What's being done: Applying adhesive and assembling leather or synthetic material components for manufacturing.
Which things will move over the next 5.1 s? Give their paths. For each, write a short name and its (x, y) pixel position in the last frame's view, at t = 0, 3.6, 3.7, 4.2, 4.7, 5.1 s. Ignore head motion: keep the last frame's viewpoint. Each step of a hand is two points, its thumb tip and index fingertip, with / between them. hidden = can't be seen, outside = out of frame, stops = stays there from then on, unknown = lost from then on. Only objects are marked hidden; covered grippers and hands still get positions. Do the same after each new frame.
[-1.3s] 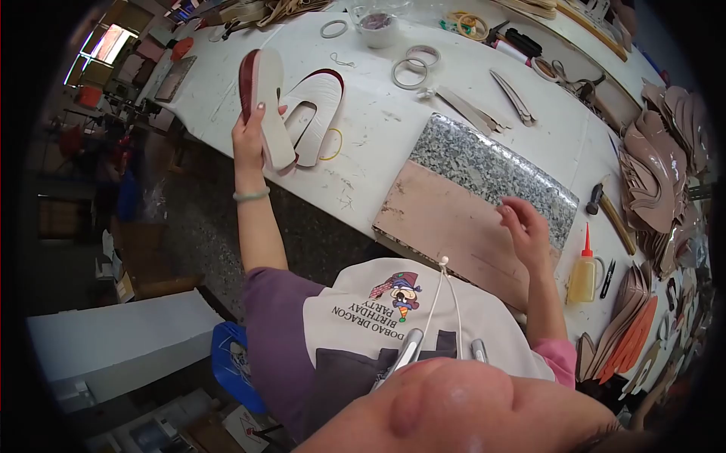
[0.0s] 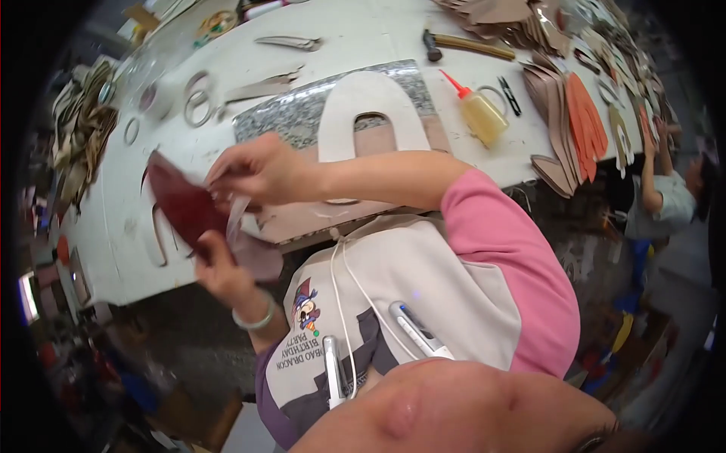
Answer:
stack of white-backed U-shaped shoe uppers: (369, 100) (378, 108) (377, 104) (362, 115) (354, 101) (308, 128)
white-backed red U-shaped shoe upper: (187, 204) (247, 152) stops
thin white tape roll: (490, 104) (407, 59) (413, 59) (424, 109) (499, 165) (545, 209)
left hand: (206, 231)/(207, 216) (368, 94)/(358, 83) (367, 93)/(363, 85) (360, 79)/(368, 84) (356, 69)/(355, 65) (177, 144)/(168, 133)
right hand: (227, 193)/(211, 182) (377, 76)/(378, 73) (380, 74)/(380, 71) (383, 96)/(378, 93) (545, 280)/(544, 276) (514, 226)/(515, 221)

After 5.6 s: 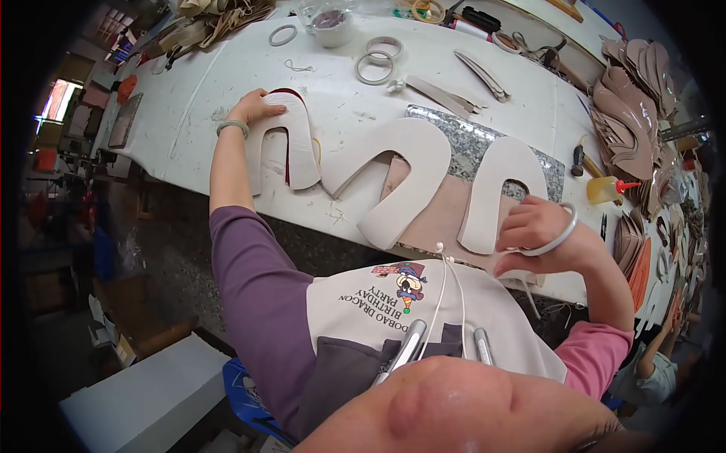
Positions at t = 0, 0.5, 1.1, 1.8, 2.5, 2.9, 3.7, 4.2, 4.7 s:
bunch of white-backed U-shaped shoe uppers: (286, 119) (288, 104) (415, 193) (228, 100) (401, 156) (372, 157) (566, 170) (534, 172) (534, 172)
glossy red U-shaped upper with white back: hidden hidden (269, 114) (269, 114) (269, 114) (269, 114) (269, 114) (269, 114) (283, 121)
thin white tape roll: (550, 232) (405, 76) (495, 128) (592, 280) (587, 321) (578, 307) (578, 305) (590, 317) (583, 295)
translucent plastic film: (522, 283) (380, 183) (408, 212) (565, 294) (552, 328) (535, 328) (536, 322) (539, 316) (537, 299)
left hand: (276, 112)/(269, 102) (267, 80)/(272, 69) (417, 125)/(423, 114) (151, 77)/(171, 60) (403, 110)/(410, 112) (367, 40)/(391, 36) (544, 129)/(543, 136) (415, 75)/(401, 60) (279, 108)/(254, 94)
right hand: (499, 266)/(516, 251) (355, 122)/(352, 125) (430, 100)/(419, 94) (571, 297)/(569, 297) (560, 333)/(557, 331) (552, 318)/(550, 316) (548, 316)/(545, 310) (555, 331)/(553, 312) (552, 320)/(545, 294)

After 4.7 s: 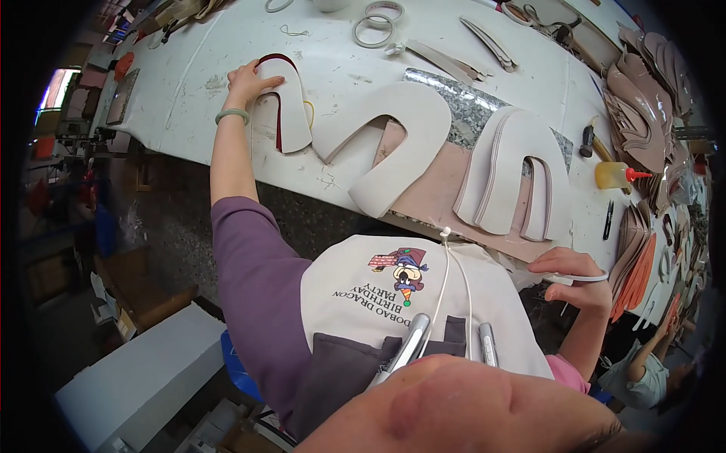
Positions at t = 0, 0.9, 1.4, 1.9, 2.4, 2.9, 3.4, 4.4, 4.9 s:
glossy red U-shaped upper with white back: (284, 91) (266, 92) (283, 77) (454, 195) (625, 232) (583, 182) (636, 218) (525, 227) (525, 227)
glossy red U-shaped upper with white back: hidden (307, 120) (307, 120) (307, 120) (274, 108) (267, 116) (252, 113) (466, 92) (537, 153)
thin white tape roll: (579, 277) (578, 274) (526, 162) (545, 199) (599, 203) (657, 209) (689, 252) (621, 157) (624, 156)
translucent plastic film: (528, 277) (530, 276) (491, 220) (507, 255) (593, 326) (600, 282) (609, 293) (527, 171) (569, 206)
left hand: (280, 79)/(257, 65) (242, 98)/(229, 89) (265, 85)/(268, 69) (318, 82)/(324, 63) (316, 79)/(283, 75) (264, 97)/(257, 92) (274, 103)/(257, 104) (444, 74)/(457, 54) (554, 137)/(550, 140)
right hand: (543, 301)/(537, 274) (544, 296)/(538, 268) (480, 157)/(478, 164) (503, 203)/(521, 193) (647, 265)/(655, 264) (636, 186)/(643, 187) (661, 205)/(665, 206) (571, 141)/(557, 131) (575, 128)/(576, 114)

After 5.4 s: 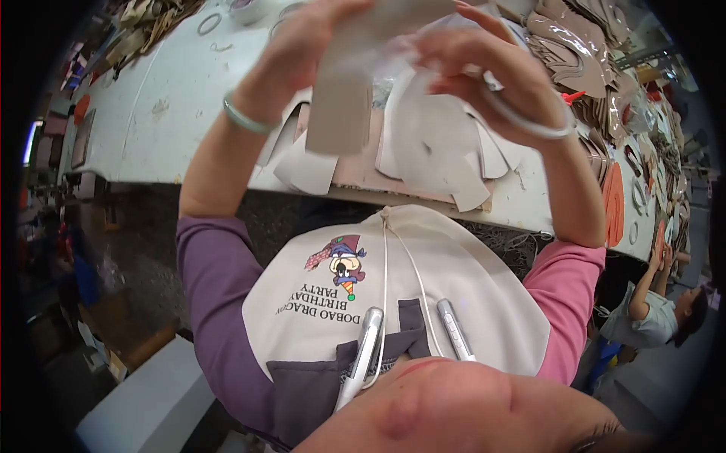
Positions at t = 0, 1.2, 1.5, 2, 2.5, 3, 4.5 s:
glossy red U-shaped upper with white back: (357, 57) (434, 112) (437, 115) (437, 115) (438, 117) (448, 118) (498, 131)
thin white tape roll: (528, 111) (560, 252) (565, 239) (606, 360) (583, 230) hidden hidden
translucent plastic film: (431, 130) (486, 253) (499, 243) (503, 336) hidden hidden hidden
left hand: outside/(382, 7) (425, 114)/(424, 100) (505, 228)/(509, 226) (513, 327)/(525, 313) (429, 141)/(433, 99) (432, 141)/(433, 89) (406, 120)/(467, 114)
right hand: (447, 87)/(451, 71) (509, 255)/(519, 247) (517, 214)/(525, 212) (590, 323)/(589, 327) (564, 196)/(562, 182) (519, 125)/(539, 142) (558, 161)/(576, 112)

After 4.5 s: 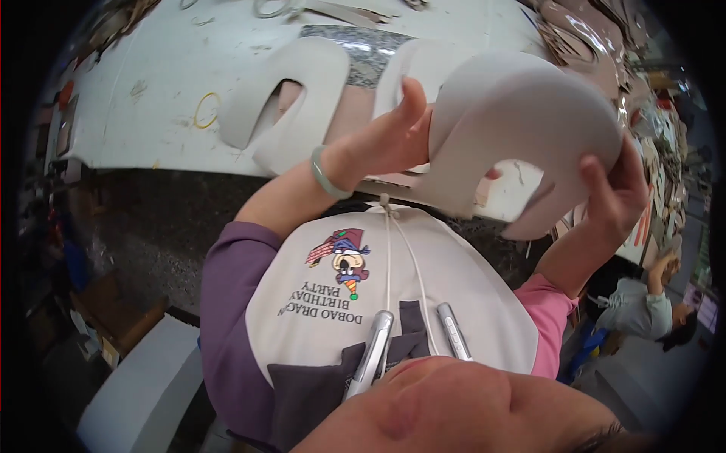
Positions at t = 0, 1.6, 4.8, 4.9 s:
stack of white-backed U-shaped shoe uppers: (414, 66) (449, 92) hidden hidden
white-backed red U-shaped shoe upper: (301, 68) (204, 19) (180, 88) (181, 87)
left hand: (439, 102)/(493, 103) (150, 58)/(189, 36) (150, 88)/(132, 98) (145, 91)/(124, 102)
right hand: (576, 164)/(598, 121) (458, 77)/(453, 50) (598, 167)/(597, 159) (608, 176)/(607, 170)

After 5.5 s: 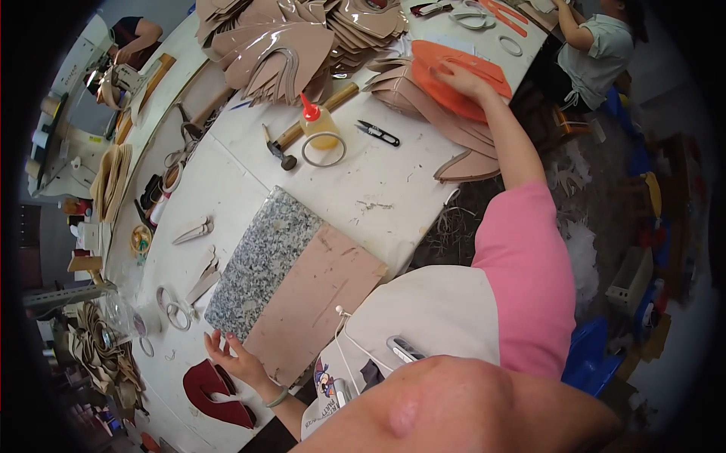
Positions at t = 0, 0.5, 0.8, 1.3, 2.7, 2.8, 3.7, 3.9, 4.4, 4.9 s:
stack of orange shoe pieces: (456, 82) (459, 82) (469, 82) (435, 77) (464, 39) (464, 39) (464, 39) (464, 39) (464, 39) hidden
left hand: (229, 337)/(207, 332) (326, 261)/(312, 242) (338, 248)/(322, 232) (335, 258)/(317, 244) (324, 267)/(312, 250) (329, 262)/(317, 244) (334, 278)/(321, 263) (334, 275)/(320, 260) (331, 280)/(318, 266) (334, 275)/(322, 259)
right hand: (431, 74)/(440, 62) (442, 92)/(444, 69) (462, 99)/(460, 76) (444, 112)/(433, 76) outside/(351, 4) outside outside outside outside outside

